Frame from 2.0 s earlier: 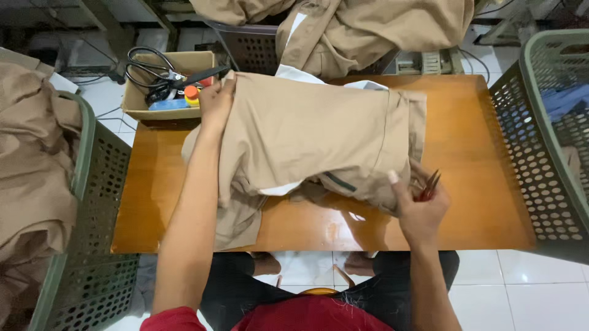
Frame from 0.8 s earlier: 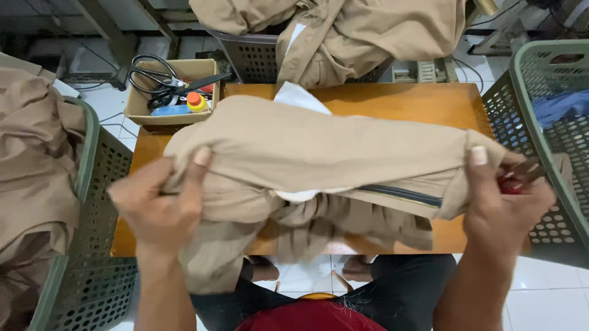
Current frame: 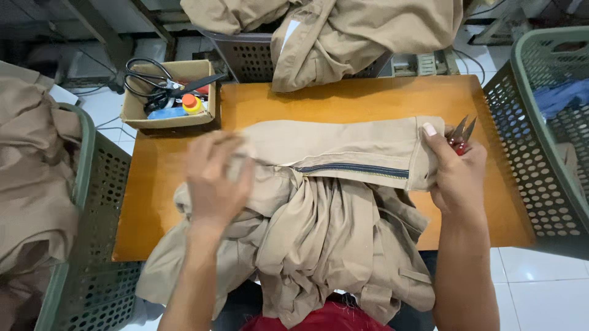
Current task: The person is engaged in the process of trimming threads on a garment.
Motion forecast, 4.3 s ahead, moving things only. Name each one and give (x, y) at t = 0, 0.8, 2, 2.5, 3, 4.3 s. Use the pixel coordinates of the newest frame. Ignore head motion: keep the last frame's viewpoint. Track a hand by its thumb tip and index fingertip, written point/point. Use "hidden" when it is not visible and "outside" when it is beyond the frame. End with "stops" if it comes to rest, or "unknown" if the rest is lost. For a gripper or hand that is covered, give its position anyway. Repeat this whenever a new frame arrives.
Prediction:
khaki trousers with zipper: (308, 207) (300, 212) (281, 209) stops
red thread snips: (460, 141) (459, 152) (368, 236) (374, 233) stops
left hand: (248, 155)/(242, 143) (301, 177)/(302, 186) (322, 210)/(330, 212) stops
right hand: (428, 127)/(427, 135) (428, 134)/(430, 139) (335, 215)/(335, 208) (344, 208)/(346, 208) (350, 205)/(351, 208) (346, 209)/(350, 208)

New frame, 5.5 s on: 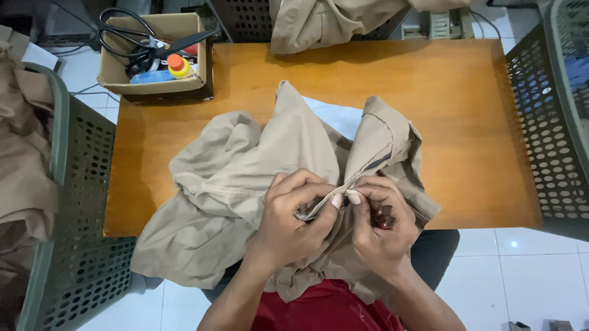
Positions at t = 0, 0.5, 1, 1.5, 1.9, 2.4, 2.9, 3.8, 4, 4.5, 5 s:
red thread snips: (383, 218) (379, 229) (361, 224) (359, 219) (359, 218) (359, 218) (356, 213) (366, 225) (378, 232) (380, 222) (366, 217)
left hand: (337, 195)/(339, 195) (335, 197)/(335, 201) (336, 202)/(340, 201) (337, 203)/(343, 200) (339, 205)/(346, 200) (331, 197)/(334, 197) (331, 200)/(336, 201) (331, 201)/(333, 201) (329, 200)/(333, 200) (313, 186)/(317, 190) (317, 185)/(323, 191)
right hand: (355, 191)/(355, 195) (373, 226)/(373, 187) (353, 212)/(357, 200) (354, 208)/(357, 198) (355, 207)/(359, 201) (353, 211)/(360, 201) (351, 206)/(354, 197) (357, 219)/(362, 204) (350, 225)/(372, 202) (348, 212)/(355, 204) (339, 205)/(338, 204)

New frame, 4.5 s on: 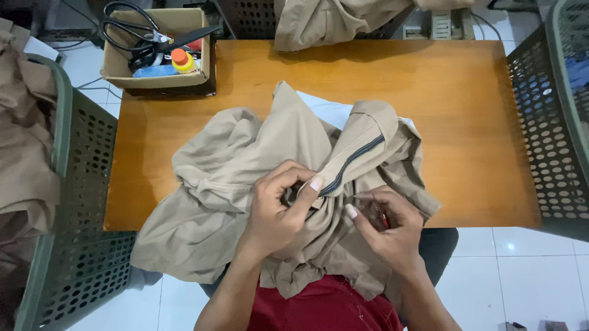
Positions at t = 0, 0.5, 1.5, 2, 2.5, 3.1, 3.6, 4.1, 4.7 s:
khaki trousers with zipper: (293, 191) (293, 192) (297, 194) (308, 205) (317, 209) (313, 214) stops
red thread snips: (382, 217) (368, 212) (440, 154) (468, 201) (457, 187) (461, 235) (456, 223) (450, 217) (451, 214)
left hand: (316, 180)/(320, 184) (321, 179)/(326, 186) (308, 228)/(307, 238) (389, 198)/(465, 131) (359, 179)/(382, 130) (328, 192)/(338, 177) (324, 197)/(335, 180) (338, 184)/(333, 178) (356, 203)/(348, 166)
right hand: (350, 208)/(357, 200) (341, 201)/(340, 199) (414, 147)/(406, 147) (445, 206)/(430, 193) (423, 187)/(419, 174) (399, 225)/(416, 211) (399, 210)/(412, 201) (386, 196)/(403, 190) (399, 192)/(404, 202)

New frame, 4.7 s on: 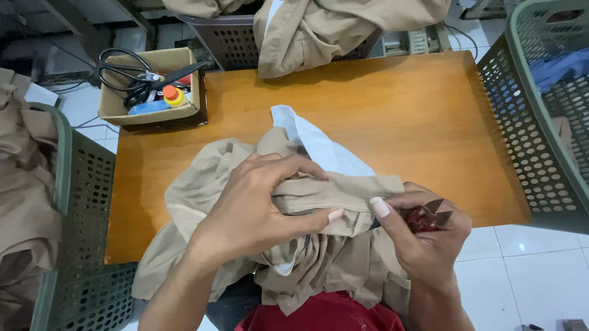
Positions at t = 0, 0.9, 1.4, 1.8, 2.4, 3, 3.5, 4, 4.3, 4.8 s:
khaki trousers with zipper: (294, 230) (301, 228) (304, 213) (324, 216) (327, 233) (323, 234) (319, 242) (315, 244) (313, 243) (307, 253)
red thread snips: (426, 218) (421, 214) (477, 218) (470, 175) (450, 165) (453, 170) (442, 197) (438, 190) (425, 188) (374, 201)
left hand: (334, 215)/(325, 181) (338, 216)/(336, 207) (303, 195)/(288, 129) (268, 263)/(265, 216) (332, 187)/(330, 135) (282, 195)/(291, 163) (273, 202)/(262, 183) (281, 195)/(277, 205) (275, 191)/(274, 203) (300, 188)/(318, 167)
right hand: (377, 201)/(383, 210) (374, 199)/(374, 209) (433, 209)/(438, 221) (441, 163)/(440, 165) (406, 154)/(409, 159) (413, 162)/(412, 155) (390, 198)/(405, 187) (392, 191)/(401, 198) (387, 185)/(383, 174) (330, 197)/(322, 182)

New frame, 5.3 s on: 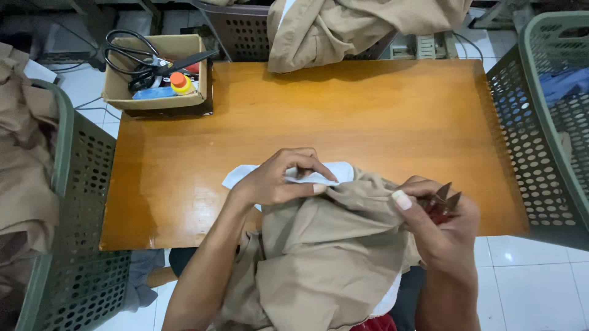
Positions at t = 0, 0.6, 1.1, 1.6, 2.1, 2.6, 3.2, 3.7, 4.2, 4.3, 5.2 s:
khaki trousers with zipper: (322, 250) (324, 258) (328, 253) (317, 232) (316, 231) (319, 235) stops
red thread snips: (441, 206) (451, 220) (463, 207) (434, 218) (419, 194) (418, 192) (419, 199) (416, 199) (416, 225) (413, 225) (387, 229)
left hand: (322, 190)/(333, 179) (341, 200)/(366, 200) (311, 206)/(296, 209) (262, 187)/(262, 162) (294, 224)/(277, 220) (322, 197)/(328, 193) (316, 193)/(326, 185) (336, 239)/(343, 210) (335, 224)/(323, 231) (339, 226)/(326, 236) (345, 220)/(314, 237)
right hand: (397, 198)/(392, 198) (409, 215)/(404, 222) (424, 186)/(423, 191) (384, 200)/(403, 180) (380, 182)/(376, 191) (383, 180)/(381, 194) (384, 184)/(379, 199) (382, 186)/(377, 203) (393, 216)/(401, 174) (400, 223)/(402, 189) (368, 236)/(361, 219)

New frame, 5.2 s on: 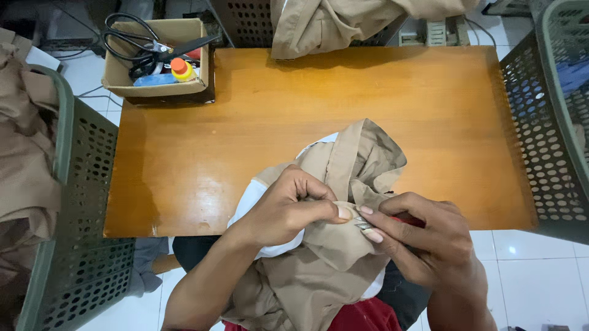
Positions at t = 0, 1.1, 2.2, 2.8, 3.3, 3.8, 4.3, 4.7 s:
red thread snips: (391, 222) (392, 221) (393, 238) (417, 271) (393, 226) (393, 227) (423, 266) (423, 249)
left hand: (349, 212)/(316, 229) (346, 210)/(323, 229) (348, 207)/(345, 222) (337, 217)/(320, 216) (334, 217)/(323, 215) (332, 216)/(324, 215) (321, 212)/(297, 209) (331, 222)/(297, 209)
right hand: (372, 229)/(365, 211) (370, 224)/(364, 216) (357, 218)/(363, 211) (380, 283)/(384, 282) (356, 218)/(362, 211) (359, 217)/(361, 218) (395, 269)/(395, 281) (387, 252)/(391, 235)

